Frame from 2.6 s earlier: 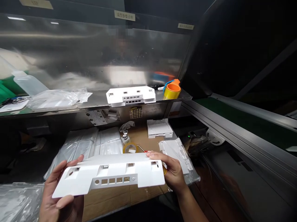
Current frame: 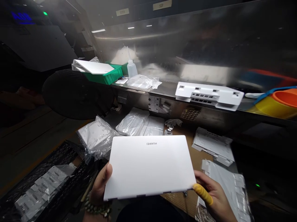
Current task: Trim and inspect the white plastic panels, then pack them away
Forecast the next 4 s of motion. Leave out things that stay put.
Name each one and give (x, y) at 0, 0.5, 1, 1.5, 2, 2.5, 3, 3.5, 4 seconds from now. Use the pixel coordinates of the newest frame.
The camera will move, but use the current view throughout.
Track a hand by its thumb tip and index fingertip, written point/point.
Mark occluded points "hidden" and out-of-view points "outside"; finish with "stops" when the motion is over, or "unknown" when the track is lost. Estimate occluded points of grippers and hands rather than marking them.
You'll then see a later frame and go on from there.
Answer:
white plastic panel: (149, 166) (148, 165) (145, 165) (154, 167) (131, 163) (135, 162) (133, 160) (126, 144) (135, 146)
small white wipe: hidden hidden hidden hidden hidden hidden hidden (168, 129) (145, 144)
left hand: (107, 162)/(126, 154) (115, 157)/(122, 148) (125, 165)/(128, 163) (129, 171)/(133, 168) (120, 163)/(122, 162) (131, 168)/(133, 167) (129, 166)/(131, 161) (122, 158)/(122, 152) (131, 159)/(137, 153)
right hand: (192, 186)/(184, 169) (190, 184)/(181, 168) (182, 173)/(178, 163) (177, 173)/(174, 164) (178, 150)/(176, 148) (169, 138)/(170, 134) (168, 132)/(170, 130) (168, 128)/(168, 128) (147, 149)/(142, 146)

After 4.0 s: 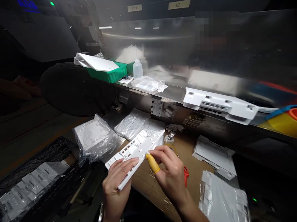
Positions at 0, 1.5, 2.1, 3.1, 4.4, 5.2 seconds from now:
white plastic panel: (135, 154) (139, 156) (138, 153) (122, 160) (122, 189) (129, 175)
small white wipe: (148, 154) (150, 161) (150, 180) (152, 172) (157, 154) (135, 170)
left hand: (131, 169)/(138, 163) (130, 173)/(123, 155) (118, 148)/(132, 144) (96, 160)/(108, 146) (90, 193)/(89, 170) (131, 181)/(129, 160)
right hand: (150, 160)/(145, 158) (152, 160)/(149, 157) (155, 183)/(150, 177) (157, 177)/(152, 174) (162, 152)/(157, 150) (142, 174)/(136, 172)

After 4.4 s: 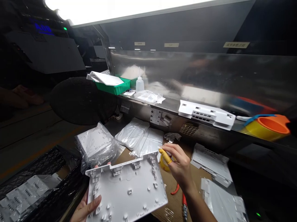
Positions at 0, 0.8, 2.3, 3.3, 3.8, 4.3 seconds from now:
white plastic panel: (126, 190) (135, 174) outside outside (104, 207) (131, 189)
red air blow gun: (182, 194) (182, 194) (175, 185) (130, 214) (150, 199) (179, 174)
small white wipe: (159, 153) (142, 166) hidden hidden hidden hidden
left hand: (100, 191)/(95, 173) (136, 180)/(134, 161) outside outside unknown
right hand: (163, 152)/(159, 150) (147, 170)/(143, 167) (176, 182)/(164, 189) outside (147, 205)/(147, 209) (182, 171)/(181, 171)

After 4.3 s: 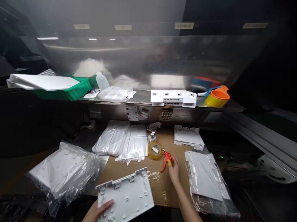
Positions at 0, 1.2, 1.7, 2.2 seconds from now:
white plastic panel: (125, 197) (169, 176) (142, 161) (150, 158)
left hand: (113, 197)/(114, 193) (136, 149)/(136, 148) (138, 151)/(137, 149) (138, 145)/(142, 138)
right hand: (169, 155)/(169, 155) (182, 185)/(183, 178) (147, 165)/(148, 164) (153, 172)/(154, 168)

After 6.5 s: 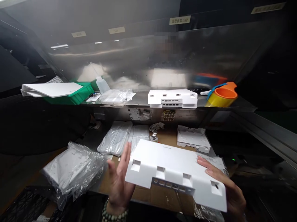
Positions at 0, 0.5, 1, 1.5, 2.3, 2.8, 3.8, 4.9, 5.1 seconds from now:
white plastic panel: (175, 171) (165, 163) (159, 168) (156, 167) (167, 170) (126, 177) (105, 176) (109, 168) (110, 167)
small white wipe: hidden hidden hidden hidden hidden hidden (154, 137) (126, 176) (111, 196)
left hand: (110, 162)/(135, 147) (125, 179)/(137, 158) (120, 185)/(130, 160) (127, 160)/(131, 158) (135, 174)/(139, 174) (109, 180)/(112, 171) (84, 190)/(93, 172) (97, 176)/(102, 151) (90, 180)/(102, 153)
right hand: (214, 187)/(207, 175) (209, 184)/(200, 168) (210, 196)/(200, 172) (197, 185)/(192, 172) (197, 180)/(194, 170) (161, 163)/(158, 157) (153, 138)/(154, 137) (109, 205)/(97, 205) (123, 195)/(112, 195)

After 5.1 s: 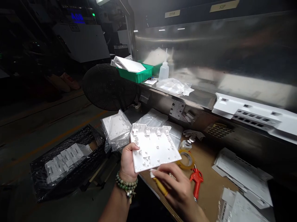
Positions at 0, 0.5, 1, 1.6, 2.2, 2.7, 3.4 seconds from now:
white plastic panel: (155, 147) (145, 153) (143, 156) (143, 167) (150, 174) (151, 177) (151, 179)
small white wipe: (153, 173) (184, 163) (187, 164) (190, 144) (187, 149) (176, 156) (178, 153)
left hand: (140, 148)/(149, 132) (119, 153)/(129, 130) (117, 155)/(128, 133) (119, 167)/(126, 141) (128, 176)/(132, 148) (149, 180)/(148, 151) (151, 181)/(150, 152)
right hand: (162, 179)/(155, 173) (193, 169)/(186, 163) (193, 170)/(186, 165) (199, 151)/(192, 145) (192, 153)/(185, 149) (182, 162)/(178, 157) (180, 155)/(179, 154)

